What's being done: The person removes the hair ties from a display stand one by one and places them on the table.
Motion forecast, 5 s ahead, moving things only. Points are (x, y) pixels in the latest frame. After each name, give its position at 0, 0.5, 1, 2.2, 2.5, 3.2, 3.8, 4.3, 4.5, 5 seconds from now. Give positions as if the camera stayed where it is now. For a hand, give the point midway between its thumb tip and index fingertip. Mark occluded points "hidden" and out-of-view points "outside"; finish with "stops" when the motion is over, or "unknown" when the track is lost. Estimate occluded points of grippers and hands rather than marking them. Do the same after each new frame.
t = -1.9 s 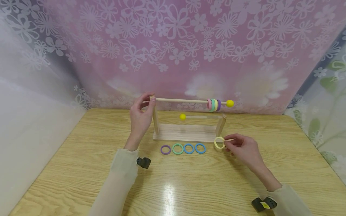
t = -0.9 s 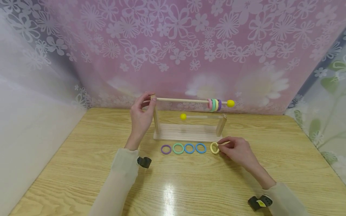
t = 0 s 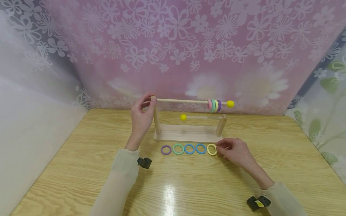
right hand: (219, 147) (221, 142) (223, 136) (224, 120) (224, 117) (222, 110) (223, 109) (224, 107) (226, 107) (229, 106)

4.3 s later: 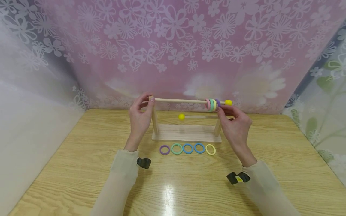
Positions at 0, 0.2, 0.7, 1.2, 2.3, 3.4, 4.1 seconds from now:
purple hair tie: (218, 104) (219, 104) (221, 103) (224, 104) (231, 103) (234, 111) (228, 120)
right hand: (222, 107) (224, 107) (227, 106) (231, 106) (237, 105) (242, 112) (236, 121)

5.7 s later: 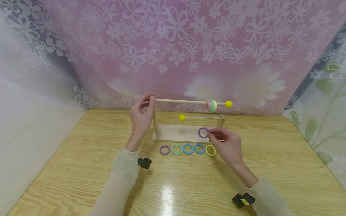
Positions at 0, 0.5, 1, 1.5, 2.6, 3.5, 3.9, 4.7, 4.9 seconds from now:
purple hair tie: (204, 133) (196, 135) (191, 138) (186, 145) (178, 158) (173, 159) stops
right hand: (212, 133) (205, 135) (199, 137) (193, 143) (185, 155) (179, 155) (182, 155) (189, 146) (191, 144)

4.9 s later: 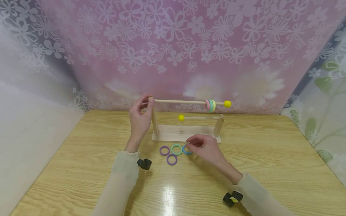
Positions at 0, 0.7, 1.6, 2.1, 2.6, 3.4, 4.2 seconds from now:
right hand: (190, 144) (199, 135) (209, 124) (213, 120) (217, 114) (216, 109) (220, 108)

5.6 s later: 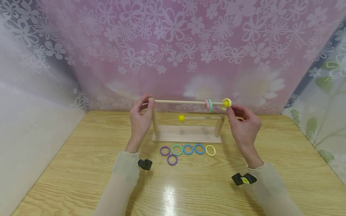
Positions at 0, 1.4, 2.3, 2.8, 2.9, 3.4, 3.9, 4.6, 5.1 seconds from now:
yellow hair tie: (227, 103) (232, 105) (231, 114) (225, 120) (223, 120) (216, 125) (209, 129) (200, 136) (194, 141)
right hand: (233, 107) (237, 107) (239, 116) (233, 122) (231, 123) (224, 126) (217, 131) (207, 138) (203, 141)

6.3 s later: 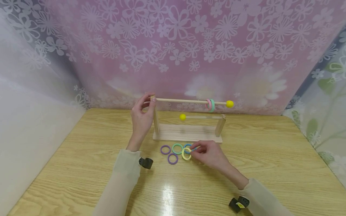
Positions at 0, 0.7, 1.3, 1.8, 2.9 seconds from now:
right hand: (194, 152) (193, 155) (195, 149) (200, 145) (211, 128)

